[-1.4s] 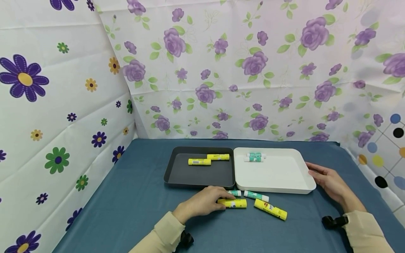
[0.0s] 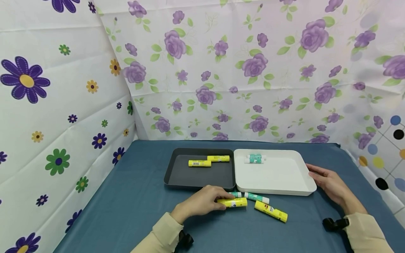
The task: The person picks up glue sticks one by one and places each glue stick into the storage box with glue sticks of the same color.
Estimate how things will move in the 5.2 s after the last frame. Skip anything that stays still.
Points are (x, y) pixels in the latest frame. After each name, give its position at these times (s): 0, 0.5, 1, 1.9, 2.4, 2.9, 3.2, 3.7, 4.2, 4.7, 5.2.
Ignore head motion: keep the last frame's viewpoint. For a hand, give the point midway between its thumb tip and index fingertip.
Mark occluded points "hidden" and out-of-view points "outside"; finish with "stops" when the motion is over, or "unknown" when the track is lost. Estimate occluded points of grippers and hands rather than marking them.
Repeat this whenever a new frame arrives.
yellow glue stick: (232, 202) (227, 191) (221, 183) (205, 160) (201, 154) (197, 154) (195, 154) stops
left hand: (228, 201) (222, 190) (216, 182) (200, 160) (197, 154) (193, 153) stops

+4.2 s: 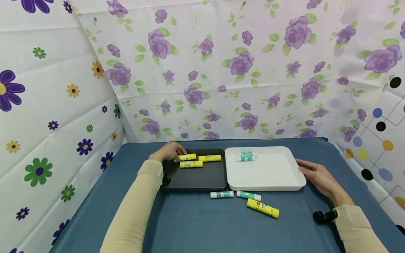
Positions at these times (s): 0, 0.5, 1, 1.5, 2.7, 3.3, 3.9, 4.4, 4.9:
left hand: (182, 156) (181, 156) (181, 153) (183, 150) (199, 159) (209, 172) (217, 187) (220, 195) (220, 199)

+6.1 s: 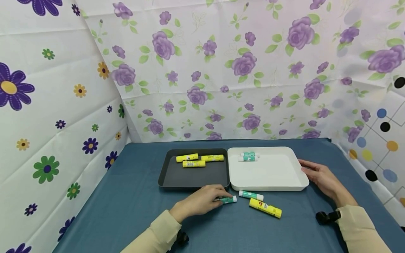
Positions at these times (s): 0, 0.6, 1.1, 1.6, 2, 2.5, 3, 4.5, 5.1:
green and white glue stick: (226, 200) (227, 204) (228, 203) (233, 192) (239, 178) (247, 163) (250, 156) (254, 160) (252, 162)
left hand: (226, 198) (226, 202) (227, 200) (232, 189) (237, 176) (244, 162) (246, 155) (252, 159) (249, 160)

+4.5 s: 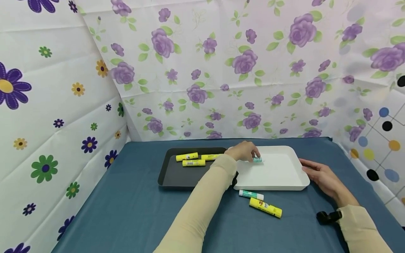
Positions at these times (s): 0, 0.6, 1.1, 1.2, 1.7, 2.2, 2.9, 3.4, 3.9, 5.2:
left hand: (252, 159) (249, 159) (249, 158) (250, 158) (253, 156) (249, 165) (252, 182) (255, 194) (257, 201) (260, 213)

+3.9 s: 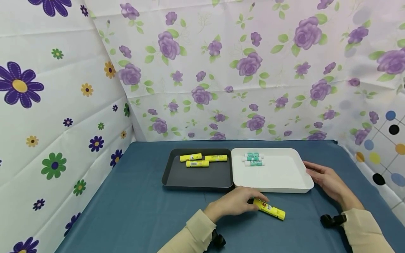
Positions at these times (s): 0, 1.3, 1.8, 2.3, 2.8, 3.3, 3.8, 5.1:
yellow glue stick: (269, 209) (269, 217) (267, 212) (257, 198) (238, 180) (225, 168) (217, 162) (215, 165)
left hand: (261, 203) (263, 214) (261, 209) (251, 195) (232, 177) (219, 166) (212, 161) (212, 163)

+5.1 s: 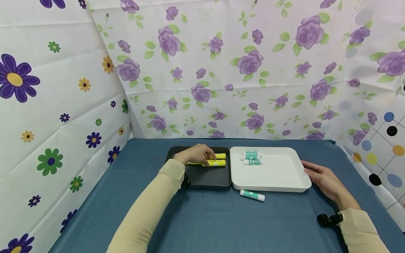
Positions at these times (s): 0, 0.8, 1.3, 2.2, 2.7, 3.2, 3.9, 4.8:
left hand: (210, 161) (213, 163) (213, 163) (214, 161) (221, 156) (230, 167) (244, 188) (244, 196)

